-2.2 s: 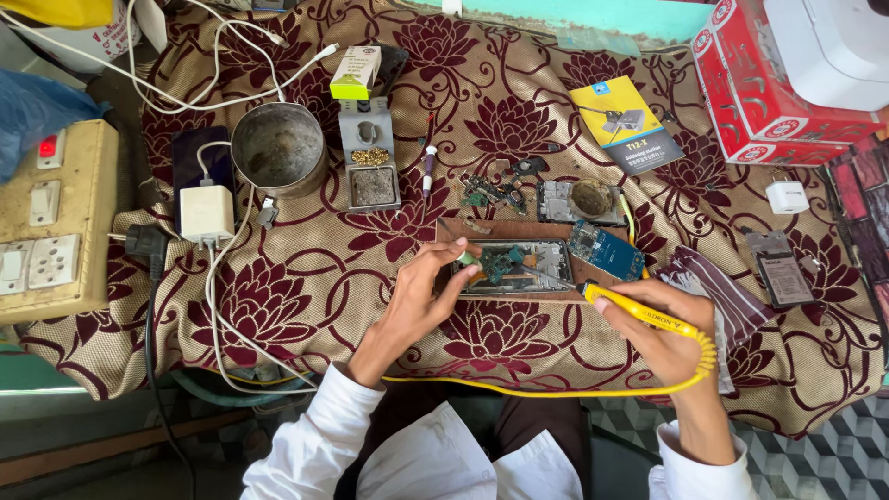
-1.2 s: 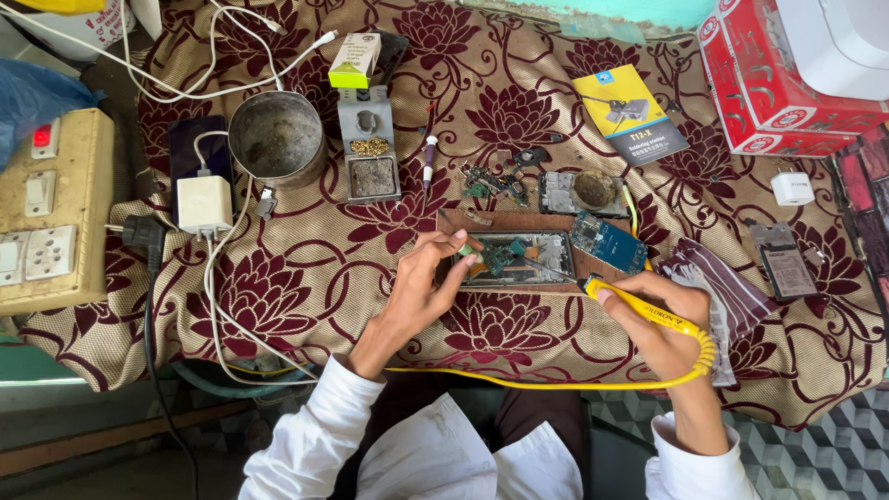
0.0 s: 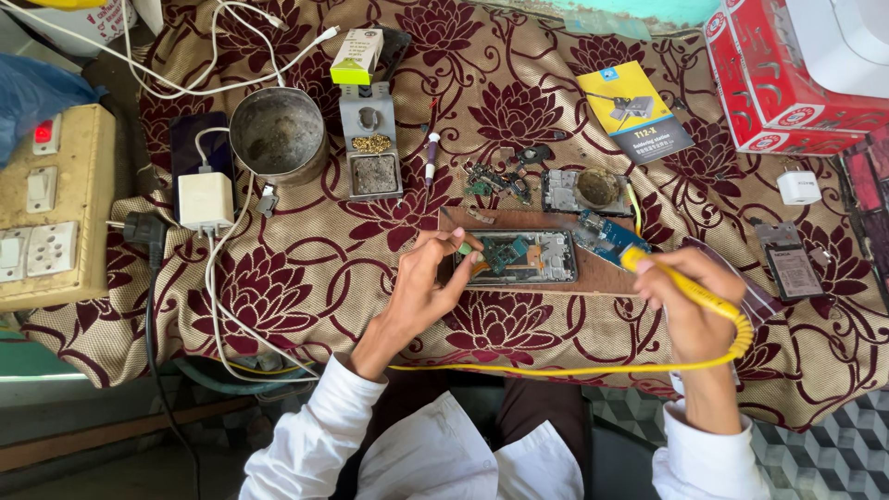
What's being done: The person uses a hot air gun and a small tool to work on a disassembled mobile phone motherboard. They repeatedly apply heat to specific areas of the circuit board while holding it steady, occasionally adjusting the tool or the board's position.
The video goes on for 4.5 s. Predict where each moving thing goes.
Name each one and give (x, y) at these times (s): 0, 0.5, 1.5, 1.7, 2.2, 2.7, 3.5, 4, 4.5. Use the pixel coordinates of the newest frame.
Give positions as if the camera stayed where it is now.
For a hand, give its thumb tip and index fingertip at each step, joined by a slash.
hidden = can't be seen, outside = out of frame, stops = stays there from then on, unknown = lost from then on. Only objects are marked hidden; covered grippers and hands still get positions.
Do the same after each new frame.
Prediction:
yellow soldering iron: (664, 275) (688, 227) (658, 295) (644, 300) (643, 301) (645, 286) (647, 292) (642, 300) (642, 299)
right hand: (649, 273)/(644, 269) (668, 217)/(671, 220) (643, 294)/(638, 292) (625, 296)/(619, 294) (623, 297)/(617, 297) (621, 281)/(617, 286) (624, 289)/(619, 296) (617, 305)/(615, 297) (620, 295)/(617, 300)

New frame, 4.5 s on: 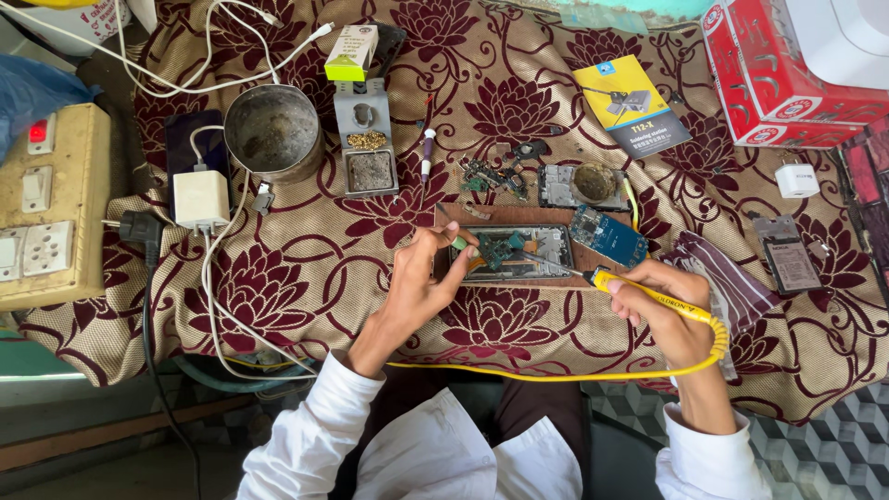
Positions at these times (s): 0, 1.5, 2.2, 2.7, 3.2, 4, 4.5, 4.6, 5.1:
yellow soldering iron: (639, 290) (639, 299) (621, 311) (619, 314) (624, 313) (619, 315) (616, 316) (634, 305) (636, 300)
right hand: (617, 287)/(614, 292) (612, 287)/(612, 302) (597, 309)/(601, 302) (592, 310)/(597, 306) (599, 299)/(610, 314) (594, 299)/(607, 314) (590, 307)/(596, 306) (608, 291)/(611, 292) (607, 287)/(611, 293)

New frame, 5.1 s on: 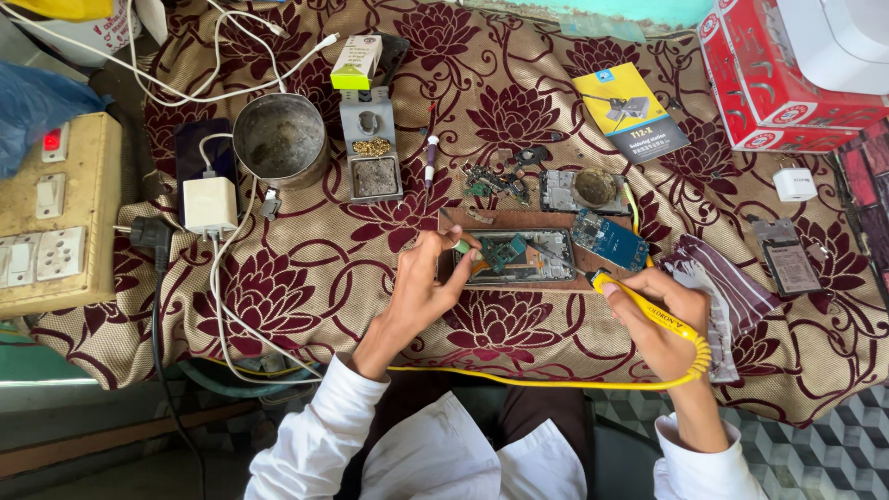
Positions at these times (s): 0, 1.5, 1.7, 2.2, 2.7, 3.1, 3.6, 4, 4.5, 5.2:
yellow soldering iron: (639, 301) (619, 313) (619, 314) (626, 308) (621, 310) (636, 301) stops
right hand: (610, 288)/(614, 294) (593, 300)/(597, 299) (592, 303)/(595, 300) (601, 291)/(606, 304) (593, 298)/(598, 301) (609, 286)/(613, 294) (609, 287)/(612, 297) (604, 295)/(608, 292) (607, 292)/(610, 294) (608, 283)/(609, 297)

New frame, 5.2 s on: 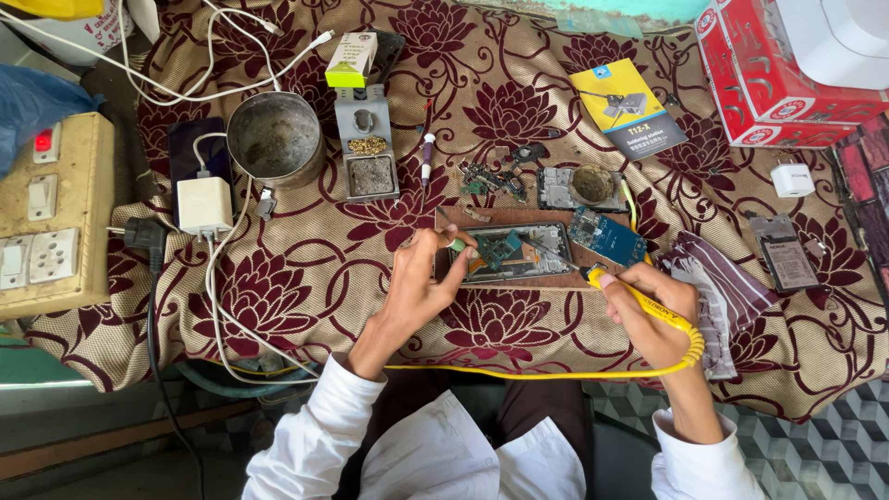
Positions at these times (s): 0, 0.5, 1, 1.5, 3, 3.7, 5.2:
yellow soldering iron: (633, 296) (622, 303) (632, 297) (628, 301) (614, 308) (587, 328) (607, 307)
right hand: (605, 281)/(607, 295) (594, 296)/(599, 296) (605, 279)/(608, 297) (601, 288)/(606, 292) (585, 303)/(596, 288) (585, 333)/(567, 300) (585, 294)/(592, 294)

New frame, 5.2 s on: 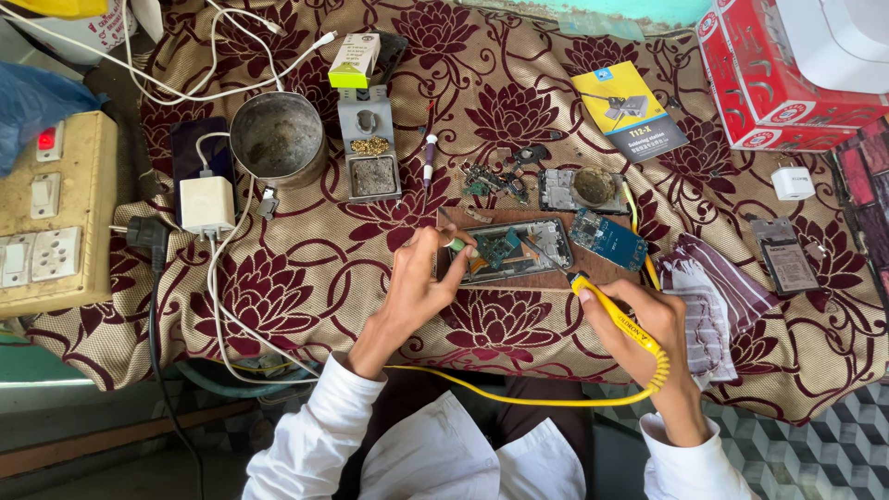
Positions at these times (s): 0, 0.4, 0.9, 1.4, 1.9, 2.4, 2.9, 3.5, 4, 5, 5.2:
yellow soldering iron: (608, 308) (605, 314) (619, 303) (608, 309) (618, 301) (617, 304) (605, 308) (594, 318) (584, 324) stops
left hand: (468, 251)/(447, 244) (468, 250)/(445, 247) (463, 251)/(449, 242) (464, 250)/(447, 240) (463, 251)/(447, 239) (464, 250)/(448, 236) (463, 251)/(449, 240) (463, 250)/(447, 242) (463, 251)/(447, 241) (452, 238)/(437, 240) (451, 236)/(438, 238)
right hand: (586, 295)/(593, 295) (579, 305)/(591, 296) (597, 285)/(598, 297) (582, 298)/(593, 292) (594, 283)/(598, 292) (593, 287)/(598, 290) (581, 292)/(589, 291) (573, 303)/(584, 298) (564, 304)/(573, 308) stops

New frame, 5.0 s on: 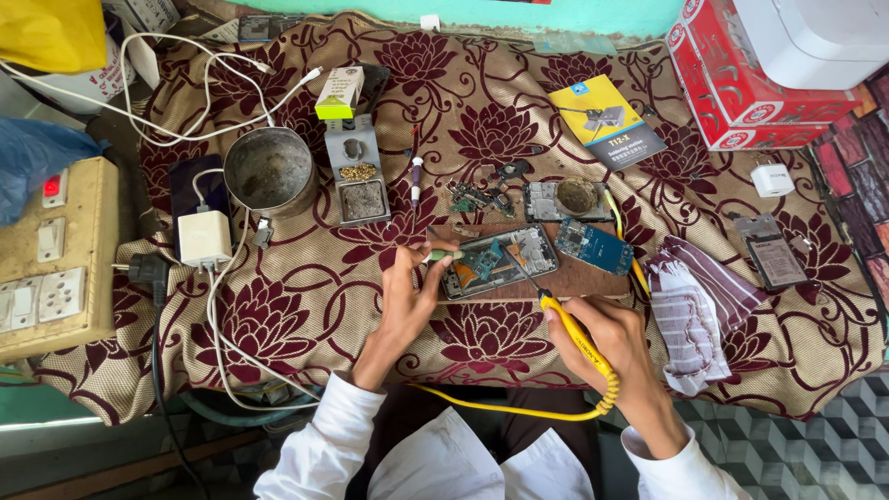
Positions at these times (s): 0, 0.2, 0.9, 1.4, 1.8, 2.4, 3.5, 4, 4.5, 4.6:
left hand: (441, 256)/(426, 259) (440, 255)/(427, 256) (439, 256)/(429, 255) (446, 260)/(430, 258) (445, 260)/(428, 260) (452, 266)/(439, 260) (466, 276)/(459, 267) (472, 278)/(459, 279) (473, 276)/(462, 252) (475, 278)/(466, 260)

